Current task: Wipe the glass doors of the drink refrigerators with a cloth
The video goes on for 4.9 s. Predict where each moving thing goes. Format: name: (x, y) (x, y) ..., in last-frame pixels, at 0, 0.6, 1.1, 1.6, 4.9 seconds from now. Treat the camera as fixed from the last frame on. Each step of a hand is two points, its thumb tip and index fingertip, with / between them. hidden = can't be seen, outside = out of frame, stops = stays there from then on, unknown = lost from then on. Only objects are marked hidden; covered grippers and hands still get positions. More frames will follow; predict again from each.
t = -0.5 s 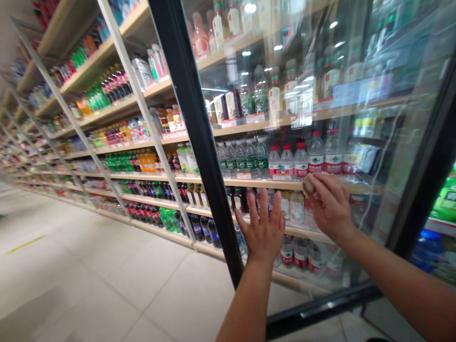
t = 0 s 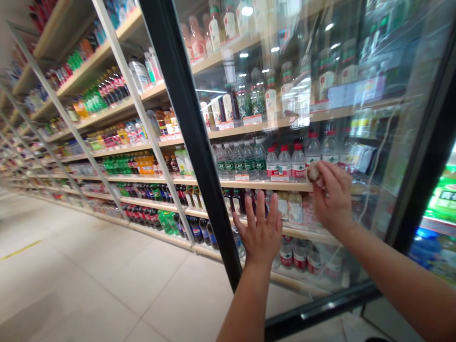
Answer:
crumpled whitish cloth: (313, 174) (295, 206) (292, 236) (290, 230) (302, 205)
right hand: (316, 189)/(318, 170) (301, 206)/(296, 194) (303, 236)/(291, 227) (303, 238)/(289, 230) (306, 211)/(297, 200)

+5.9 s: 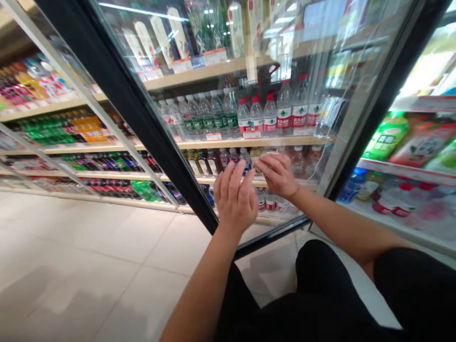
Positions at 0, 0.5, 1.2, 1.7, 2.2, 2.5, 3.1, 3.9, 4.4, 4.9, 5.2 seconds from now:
crumpled whitish cloth: (259, 163) (251, 143) (246, 141) (249, 139) (258, 138) (252, 177) (256, 176) (252, 163) (261, 130) (266, 132) (260, 143)
left hand: (250, 184)/(247, 164) (245, 174)/(235, 156) stops
right hand: (263, 169)/(253, 162) (259, 153)/(250, 140) (256, 139)/(245, 126) (259, 143)/(247, 131) (267, 147)/(256, 137) (259, 181)/(249, 177) (264, 182)/(254, 179) (261, 166)/(251, 158) (269, 143)/(261, 128) (272, 148)/(265, 133) (267, 150)/(258, 136)

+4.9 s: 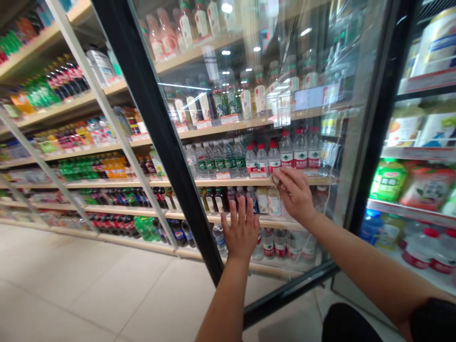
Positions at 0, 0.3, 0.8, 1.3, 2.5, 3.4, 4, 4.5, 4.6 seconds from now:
crumpled whitish cloth: (276, 179) (271, 188) (269, 177) (281, 171) (273, 196) (275, 199) (268, 188) (277, 206) (278, 212)
left hand: (255, 215)/(251, 200) (256, 215)/(251, 201) (256, 215)/(250, 201) (256, 215)/(250, 201) (255, 215)/(251, 201) (257, 216)/(252, 201) (256, 215)/(252, 201) (282, 223)/(282, 210) (280, 225)/(281, 217)
right hand: (283, 192)/(275, 180) (278, 194)/(270, 183) (277, 190)/(270, 176) (285, 188)/(282, 175) (284, 201)/(277, 191) (287, 203)/(275, 193) (279, 202)/(271, 189) (289, 204)/(292, 183) (287, 200)/(291, 181)

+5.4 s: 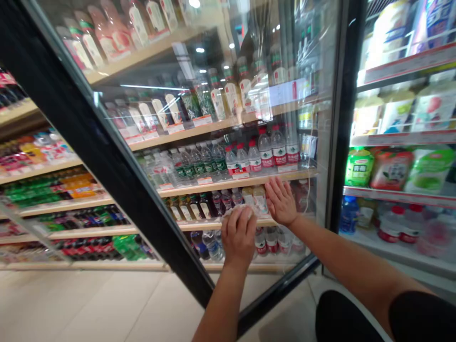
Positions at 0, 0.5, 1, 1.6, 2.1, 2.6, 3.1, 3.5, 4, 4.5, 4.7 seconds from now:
crumpled whitish cloth: (239, 212) (235, 215) (236, 209) (254, 210) (247, 194) (257, 236) (251, 217) (252, 214) (243, 198) (238, 188) (249, 202)
left hand: (254, 224)/(258, 220) (251, 229)/(257, 221) (250, 223)/(256, 214) (258, 216)/(266, 206) (256, 204)/(262, 194) (266, 246)/(272, 237) (257, 224)/(264, 214) (258, 221)/(265, 211) (251, 210)/(259, 200) (247, 202)/(254, 191) (252, 210)/(260, 199)

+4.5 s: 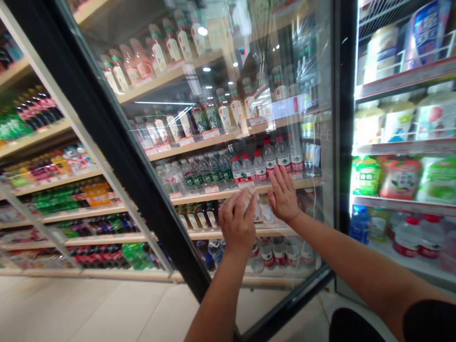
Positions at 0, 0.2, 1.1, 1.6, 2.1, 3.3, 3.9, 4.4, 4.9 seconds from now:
crumpled whitish cloth: (244, 196) (255, 210) (247, 184) (243, 161) (222, 184) hidden hidden (250, 217) (261, 225)
left hand: (253, 210)/(259, 199) (258, 217)/(265, 206) (250, 188)/(258, 176) (245, 174)/(252, 159) (230, 201)/(238, 187) unknown

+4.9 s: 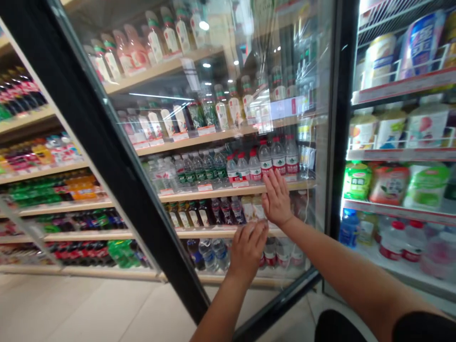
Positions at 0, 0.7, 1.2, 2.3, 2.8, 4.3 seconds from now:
crumpled whitish cloth: (253, 226) (233, 199) (229, 200) (246, 231) (245, 224) (236, 200)
left hand: (259, 232)/(266, 223) (237, 213)/(245, 201) (234, 213)/(242, 202) (256, 237)/(261, 228) (254, 232)/(259, 223) (235, 231)/(238, 214)
right hand: (264, 195)/(266, 177) (265, 195)/(266, 177) (265, 195)/(266, 177) (264, 197)/(265, 179) (264, 197)/(265, 179) (246, 220)/(239, 208)

